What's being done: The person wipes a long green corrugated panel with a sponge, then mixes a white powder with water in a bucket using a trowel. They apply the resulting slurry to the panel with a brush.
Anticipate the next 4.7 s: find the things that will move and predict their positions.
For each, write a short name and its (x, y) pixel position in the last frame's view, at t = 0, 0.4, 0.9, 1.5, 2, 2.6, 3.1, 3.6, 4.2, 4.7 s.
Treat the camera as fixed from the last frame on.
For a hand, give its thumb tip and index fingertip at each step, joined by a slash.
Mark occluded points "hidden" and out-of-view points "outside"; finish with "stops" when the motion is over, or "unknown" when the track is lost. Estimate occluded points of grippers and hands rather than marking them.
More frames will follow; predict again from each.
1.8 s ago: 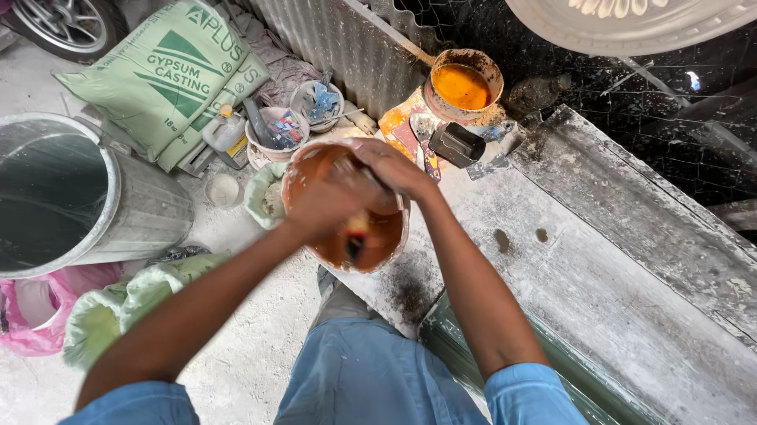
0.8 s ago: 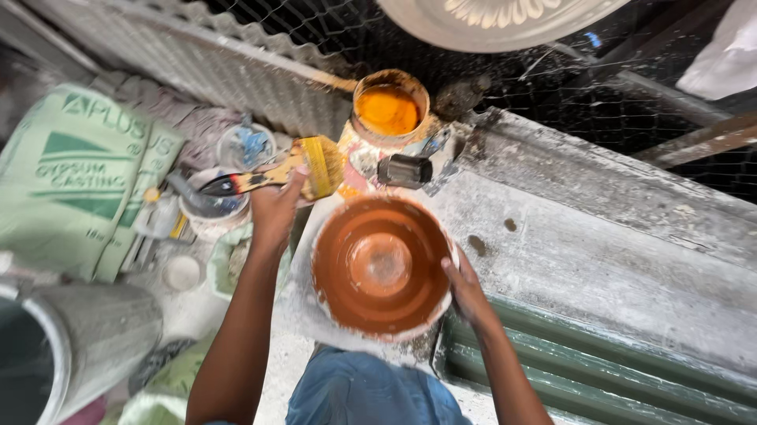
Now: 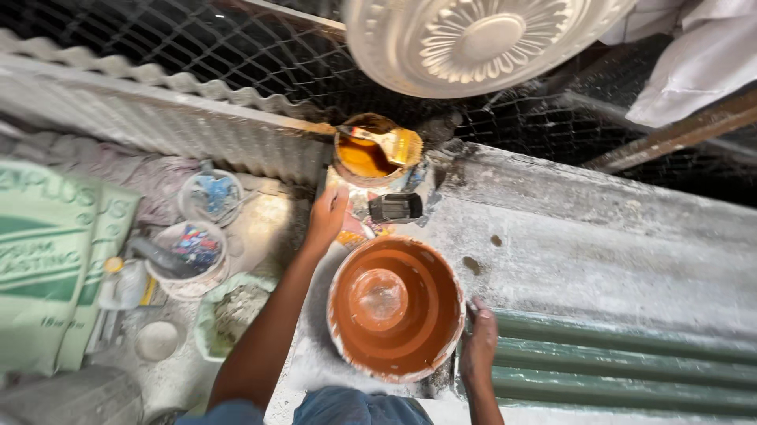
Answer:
left hand: (342, 195)/(340, 196) (268, 366)/(278, 357) outside outside unknown
right hand: (480, 313)/(473, 302) (408, 310)/(406, 303) outside outside unknown

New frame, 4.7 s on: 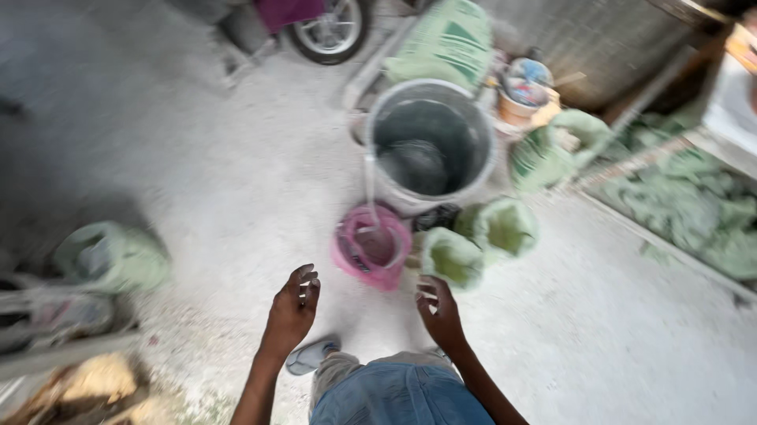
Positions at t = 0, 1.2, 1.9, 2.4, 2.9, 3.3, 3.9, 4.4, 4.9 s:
left hand: (315, 286)/(309, 269) (726, 245)/(711, 228) (741, 151)/(736, 156) outside outside outside outside outside outside
right hand: (419, 296)/(424, 277) (705, 386)/(707, 380) outside outside outside outside outside outside outside

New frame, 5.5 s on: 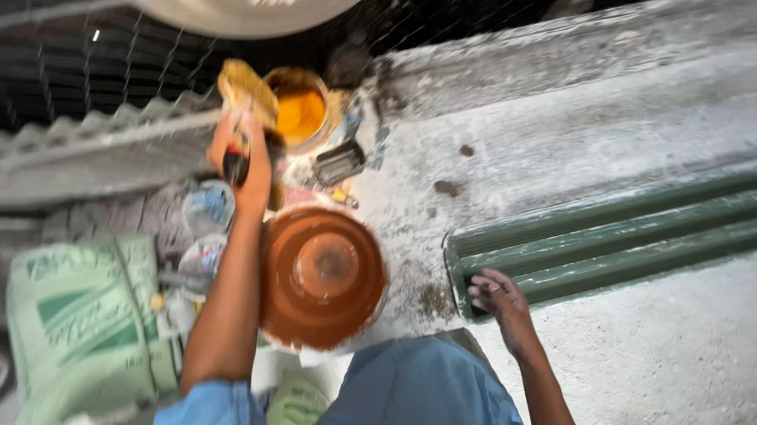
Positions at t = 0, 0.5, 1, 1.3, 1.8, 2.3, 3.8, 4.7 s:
wide paintbrush with black-tipped wooden handle: (242, 118) (494, 199) outside outside outside outside outside outside
left hand: (249, 121)/(245, 109) (444, 225)/(451, 205) (756, 174)/outside outside outside outside outside outside
right hand: (493, 281)/(484, 269) (532, 294)/(521, 281) (699, 305)/(675, 288) outside outside outside outside outside

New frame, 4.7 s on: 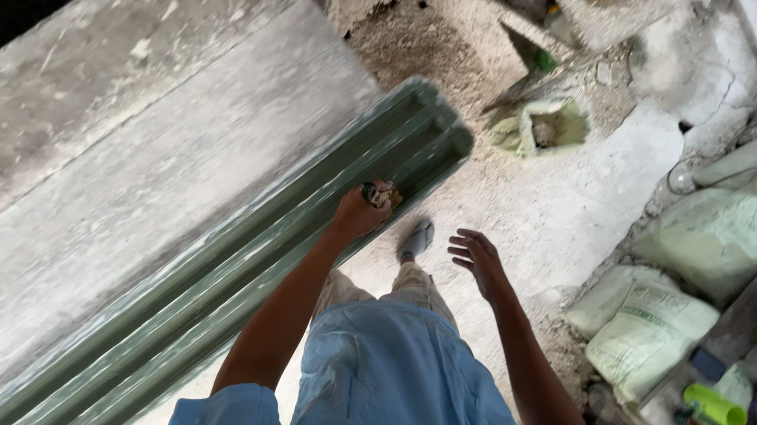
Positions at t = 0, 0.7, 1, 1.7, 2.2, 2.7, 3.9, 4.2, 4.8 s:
wide paintbrush with black-tipped wooden handle: (381, 195) (225, 308) (135, 377) outside outside outside outside outside (162, 401)
left hand: (388, 207)/(386, 185) (230, 325)/(231, 299) (143, 388)/(146, 361) outside outside outside outside outside (166, 398)/(153, 388)
right hand: (468, 239)/(458, 232) (341, 380)/(339, 361) outside outside outside outside outside outside outside

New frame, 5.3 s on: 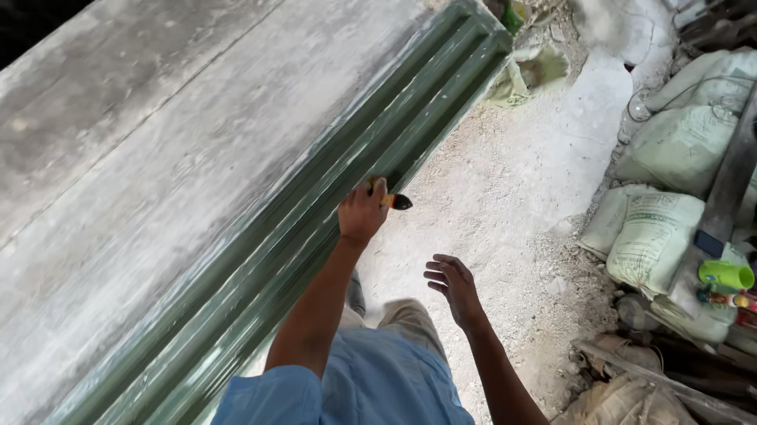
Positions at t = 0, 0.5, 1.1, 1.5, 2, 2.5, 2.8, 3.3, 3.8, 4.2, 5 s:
wide paintbrush with black-tipped wooden handle: (383, 197) (478, 115) (503, 62) (511, 68) (457, 70) (385, 121) (328, 176) (242, 235) (126, 362) outside outside
left hand: (384, 203)/(384, 184) (474, 116)/(477, 94) (506, 64)/(514, 46) (516, 66)/(521, 48) (463, 73)/(456, 64) (390, 127)/(377, 128) (335, 181)/(320, 180) (253, 247)/(241, 234) (138, 370)/(123, 356) outside outside
right hand: (443, 266)/(433, 260) (502, 172)/(491, 172) (533, 127)/(521, 128) (536, 130)/(524, 132) (524, 137)/(512, 138) (486, 159)/(475, 156) (430, 224)/(420, 219) (380, 344)/(372, 330) outside/(294, 417) outside outside

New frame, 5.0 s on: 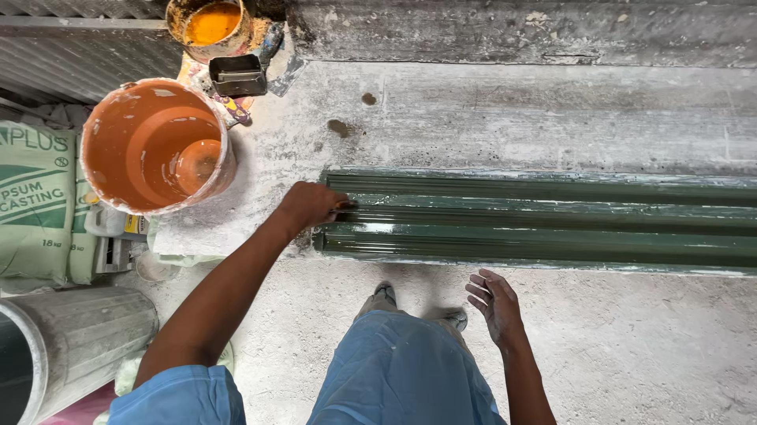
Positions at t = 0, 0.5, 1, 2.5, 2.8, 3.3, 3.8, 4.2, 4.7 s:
wide paintbrush with black-tipped wooden handle: (337, 208) (334, 210) (342, 223) (717, 261) outside outside outside outside outside
left hand: (334, 219)/(343, 202) (332, 219)/(339, 203) (344, 226)/(355, 210) (707, 265)/(731, 248) outside outside outside outside outside
right hand: (492, 279)/(480, 271) (477, 278)/(467, 271) (493, 280)/(483, 275) outside outside outside outside outside outside

